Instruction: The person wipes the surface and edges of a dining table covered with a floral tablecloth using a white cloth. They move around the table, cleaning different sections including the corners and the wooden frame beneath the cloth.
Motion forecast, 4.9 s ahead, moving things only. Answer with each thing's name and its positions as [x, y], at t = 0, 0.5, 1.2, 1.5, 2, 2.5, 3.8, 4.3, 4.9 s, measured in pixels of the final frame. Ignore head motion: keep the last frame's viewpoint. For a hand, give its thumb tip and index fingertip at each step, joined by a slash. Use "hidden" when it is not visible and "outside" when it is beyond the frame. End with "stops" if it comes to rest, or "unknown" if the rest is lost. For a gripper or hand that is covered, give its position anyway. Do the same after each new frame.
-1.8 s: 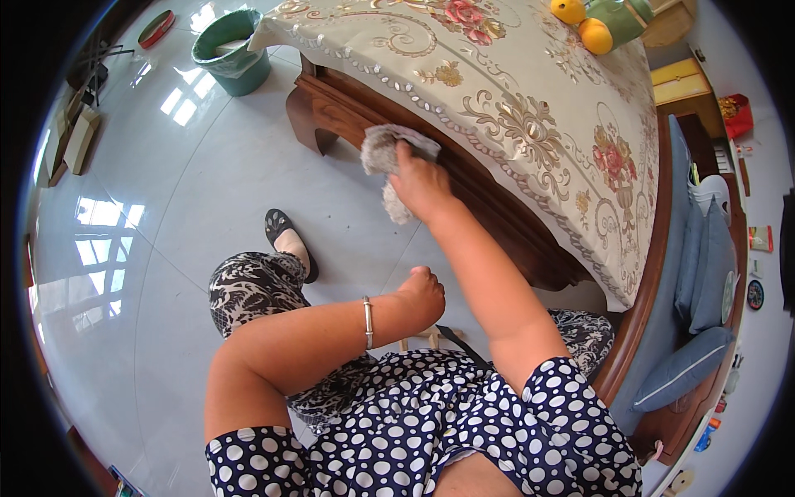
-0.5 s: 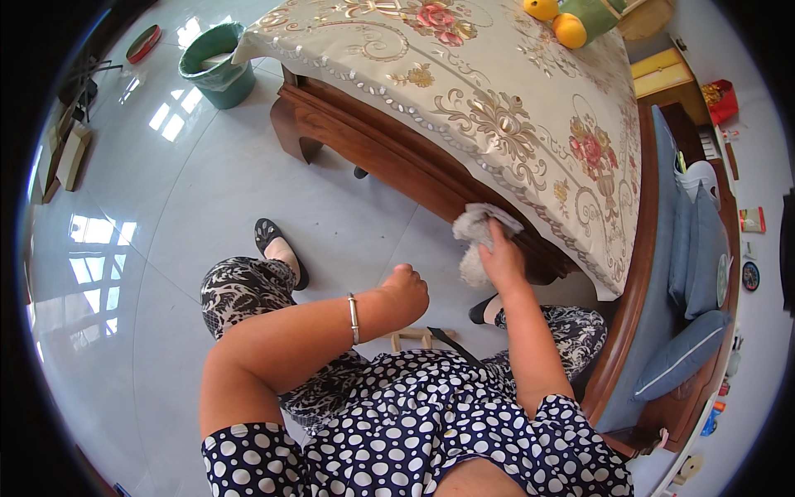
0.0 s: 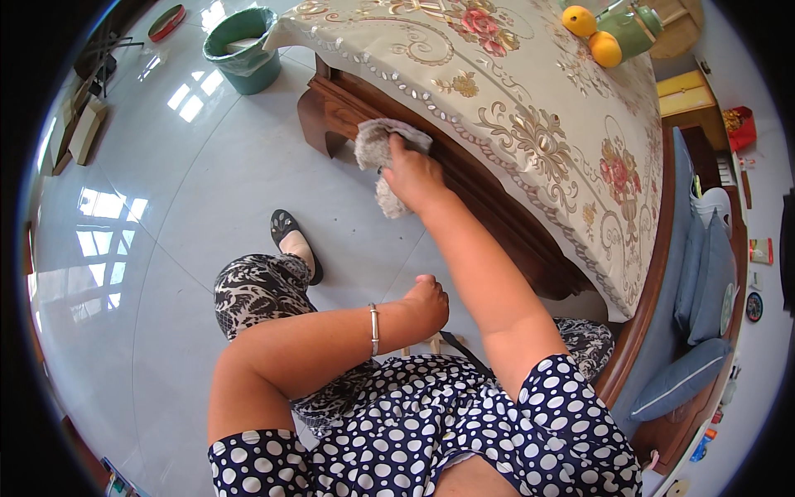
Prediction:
white cleaning cloth: [386, 155] [433, 188] [531, 273] [461, 210] [344, 126] [442, 187] [436, 179] [351, 123] [506, 238]
right hand: [385, 171]/[395, 144] [437, 205]/[445, 173] [529, 283]/[545, 258] [463, 227]/[472, 194] [377, 154]/[363, 138] [469, 216]/[457, 200] [449, 195]/[439, 181] [366, 134]/[360, 128] [519, 255]/[511, 243]

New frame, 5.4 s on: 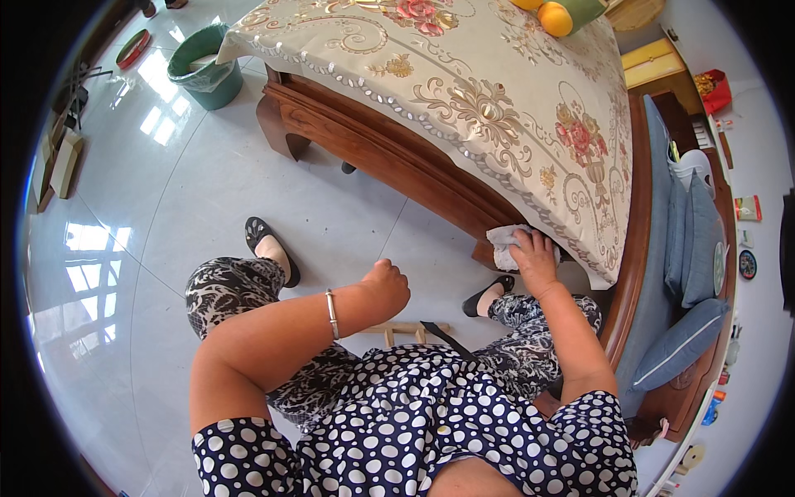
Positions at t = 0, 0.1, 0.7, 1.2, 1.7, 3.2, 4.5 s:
white cleaning cloth: [509, 246] [502, 240] [412, 177] [332, 133] [451, 209] [338, 157] [556, 282]
left hand: [387, 301]/[390, 296] [390, 299]/[392, 294] [363, 473]/outside [342, 390]/[337, 452] [345, 435]/[332, 476] [256, 364]/[297, 363] [426, 312]/[453, 303]
right hand: [519, 255]/[517, 251] [511, 250]/[509, 245] [418, 189]/[418, 186] [339, 144]/[334, 141] [464, 224]/[457, 214] [351, 169]/[344, 160] [558, 293]/[560, 284]

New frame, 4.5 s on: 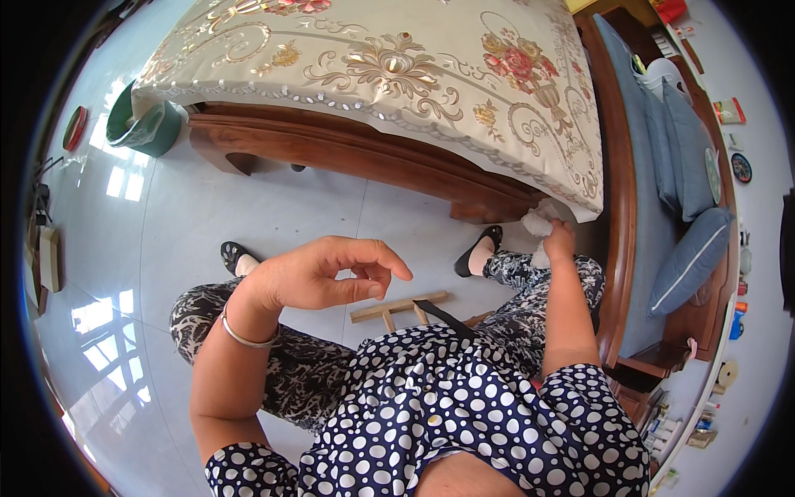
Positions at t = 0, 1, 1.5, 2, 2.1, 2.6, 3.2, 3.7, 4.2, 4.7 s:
white cleaning cloth: [545, 224] [358, 180] [236, 158] [333, 180] [381, 188] [507, 219] [346, 182] [270, 173] [429, 202] [480, 211]
left hand: [380, 295]/[407, 279] [405, 326]/[421, 308] [401, 321]/[415, 307] [392, 310]/[403, 297] [391, 308]/[403, 296] [384, 289]/[390, 276] [381, 296]/[381, 293] [383, 288]/[387, 283] [373, 288]/[371, 279] [370, 285]/[370, 277]
right hand: [551, 235]/[550, 225] [367, 158]/[355, 157] [241, 137]/[233, 143] [345, 155]/[333, 157] [392, 166]/[380, 166] [520, 207]/[508, 203] [361, 161]/[348, 161] [281, 145]/[272, 150] [443, 180]/[432, 179] [493, 199]/[483, 194]

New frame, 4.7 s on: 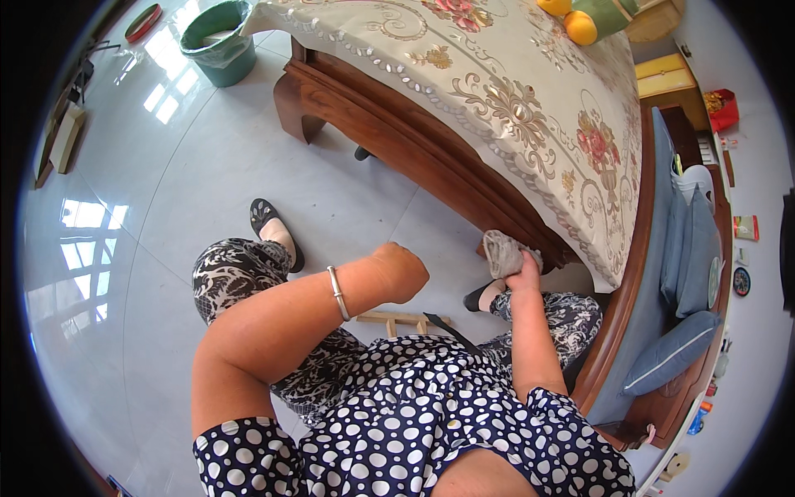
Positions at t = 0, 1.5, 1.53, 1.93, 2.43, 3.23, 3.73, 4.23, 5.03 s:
white cleaning cloth: [504, 253] [432, 218] [443, 224] [490, 251] [468, 251] [464, 260] [478, 263] [480, 247] [457, 235]
small wooden folding stool: [405, 321] [405, 321] [405, 321] [405, 321] [405, 321] [407, 303] [398, 302] [415, 303] [386, 315]
left hand: [403, 292]/[403, 284] [406, 298]/[406, 297] [405, 296]/[406, 296] [399, 291]/[400, 290] [376, 322]/[368, 317] [381, 377]/[382, 379] [356, 364]/[355, 369] [394, 282]/[390, 272] [346, 351]/[342, 354]
right hand: [520, 247]/[512, 239] [453, 203]/[443, 198] [463, 210]/[452, 205] [505, 244]/[496, 238] [473, 251]/[464, 238] [467, 271]/[463, 258] [479, 273]/[474, 266] [480, 249]/[479, 240] [467, 261]/[469, 243]

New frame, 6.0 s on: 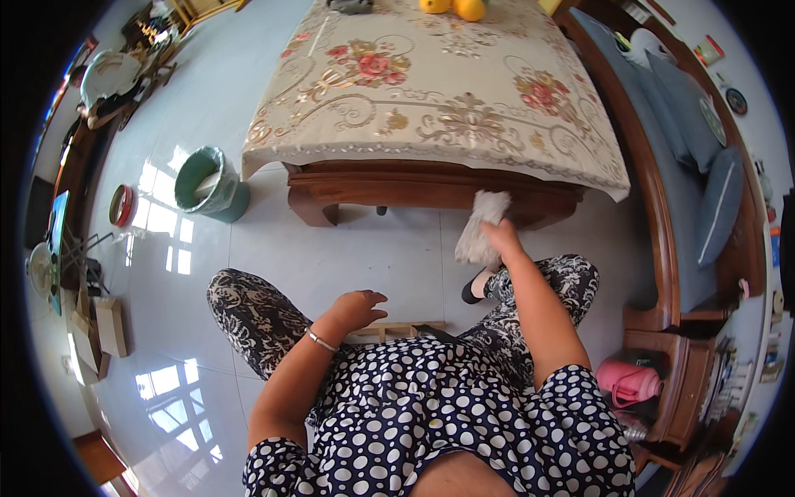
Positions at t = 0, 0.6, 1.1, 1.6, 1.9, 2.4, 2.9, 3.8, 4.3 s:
white cleaning cloth: [482, 229] [562, 202] [535, 196] [462, 188] [413, 190] [350, 194] [264, 185] [421, 194] [352, 191]
left hand: [384, 317]/[384, 302] [410, 330]/[415, 312] [379, 293]/[382, 275] [372, 304]/[371, 289] [370, 295]/[373, 288] [372, 294]/[376, 288] [384, 279]/[388, 267] [378, 295]/[382, 288] [383, 301]/[387, 289]
right hand: [480, 224]/[483, 217] [569, 192]/[577, 192] [545, 185]/[546, 179] [469, 176]/[474, 172] [412, 177]/[421, 173] [339, 193]/[354, 181] [286, 196]/[266, 196] [436, 206]/[417, 184] [367, 204]/[351, 178]

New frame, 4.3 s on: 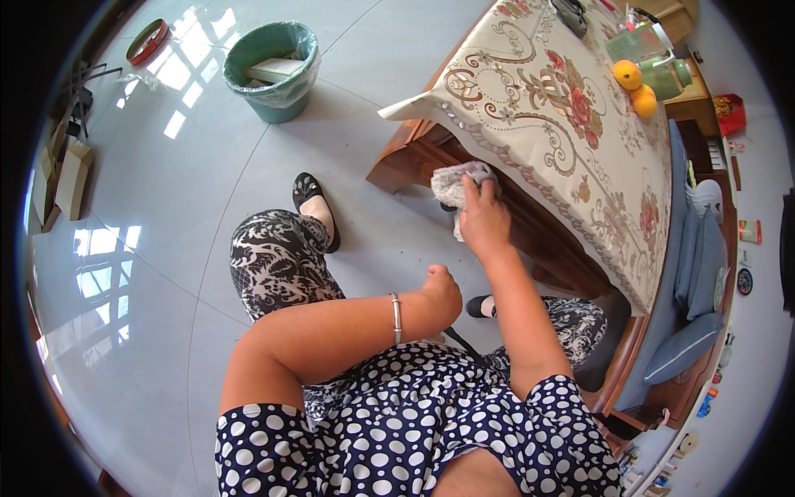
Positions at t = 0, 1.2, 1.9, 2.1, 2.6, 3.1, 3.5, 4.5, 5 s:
white cleaning cloth: [460, 189] [509, 231] [427, 180] [405, 167] [504, 229] [468, 206] [432, 183] [523, 245] [463, 200]
right hand: [466, 211]/[468, 178] [514, 239]/[521, 213] [443, 187]/[442, 159] [423, 174]/[421, 146] [510, 236]/[514, 209] [481, 211]/[483, 184] [447, 191]/[450, 165] [529, 251]/[538, 228] [474, 211]/[479, 183]

